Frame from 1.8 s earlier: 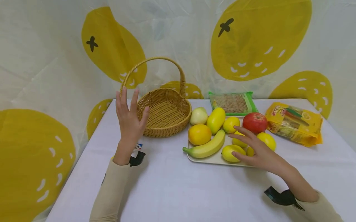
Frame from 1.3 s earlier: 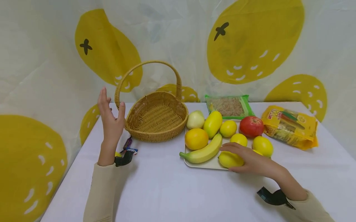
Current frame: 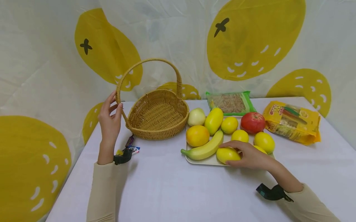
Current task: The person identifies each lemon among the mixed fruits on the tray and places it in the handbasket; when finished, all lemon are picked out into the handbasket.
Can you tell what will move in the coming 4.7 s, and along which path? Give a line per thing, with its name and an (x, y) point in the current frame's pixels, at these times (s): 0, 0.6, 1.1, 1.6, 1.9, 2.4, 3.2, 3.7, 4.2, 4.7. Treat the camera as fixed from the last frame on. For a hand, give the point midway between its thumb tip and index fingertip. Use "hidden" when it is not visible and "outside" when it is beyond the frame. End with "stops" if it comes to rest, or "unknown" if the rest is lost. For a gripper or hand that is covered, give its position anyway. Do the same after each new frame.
yellow lemon: (228, 155) (218, 147) (191, 134) (166, 118) (161, 119) (158, 125) stops
right hand: (226, 155) (217, 147) (190, 130) (167, 113) (161, 117) (159, 124) (162, 121) (173, 117) (199, 119) (225, 126)

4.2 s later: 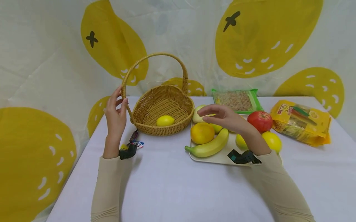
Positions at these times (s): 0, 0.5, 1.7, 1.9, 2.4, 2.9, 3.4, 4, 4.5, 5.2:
yellow lemon: (242, 141) (242, 141) (242, 140) (241, 137) (221, 128) (192, 113) (180, 110) (177, 115) (175, 121) (177, 121)
right hand: (205, 117) (231, 125) (238, 142) (236, 137) (219, 129) (191, 111) (177, 109) (176, 116) (177, 119) (182, 120)

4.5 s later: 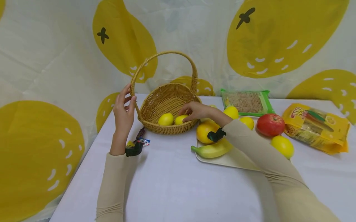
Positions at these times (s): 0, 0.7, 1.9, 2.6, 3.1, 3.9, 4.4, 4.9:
yellow lemon: (247, 123) (247, 123) (247, 123) (245, 128) (244, 139) (242, 133) (221, 120) (198, 108)
right hand: (184, 119) (189, 120) (231, 129) (242, 125) (241, 137) (240, 131) (219, 119) (197, 106)

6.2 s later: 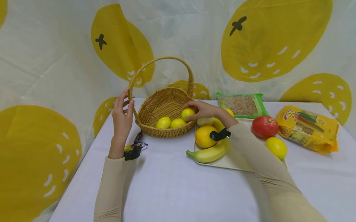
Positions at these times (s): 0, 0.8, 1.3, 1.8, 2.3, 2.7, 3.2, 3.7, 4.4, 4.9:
yellow lemon: (276, 148) (276, 148) (276, 148) (276, 148) (276, 148) (276, 148) (276, 148) (278, 147) (272, 149) (268, 139)
right hand: (188, 115) (192, 112) (204, 119) (229, 131) (257, 141) (278, 138) (287, 142) (281, 147) (271, 147) (267, 136)

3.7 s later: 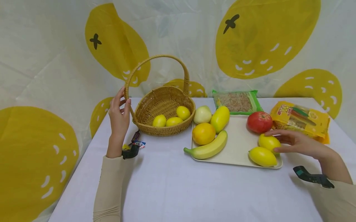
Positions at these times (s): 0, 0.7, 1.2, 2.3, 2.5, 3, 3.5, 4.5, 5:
yellow lemon: (269, 143) (264, 145) (260, 135) (202, 115) (192, 112) (181, 110) (180, 111) (176, 120) (176, 120)
right hand: (274, 143) (265, 143) (262, 132) (203, 115) (193, 112) (180, 109) (179, 111) (182, 118) (189, 119)

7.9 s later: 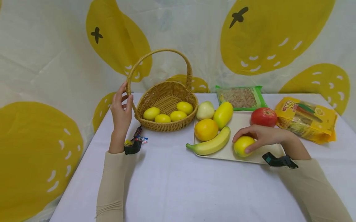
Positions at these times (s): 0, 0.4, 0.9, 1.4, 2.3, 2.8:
yellow lemon: (245, 146) (222, 129) (193, 119) (175, 110) (171, 108) (169, 107)
right hand: (244, 147) (222, 130) (191, 120) (172, 109) (168, 108) (168, 106)

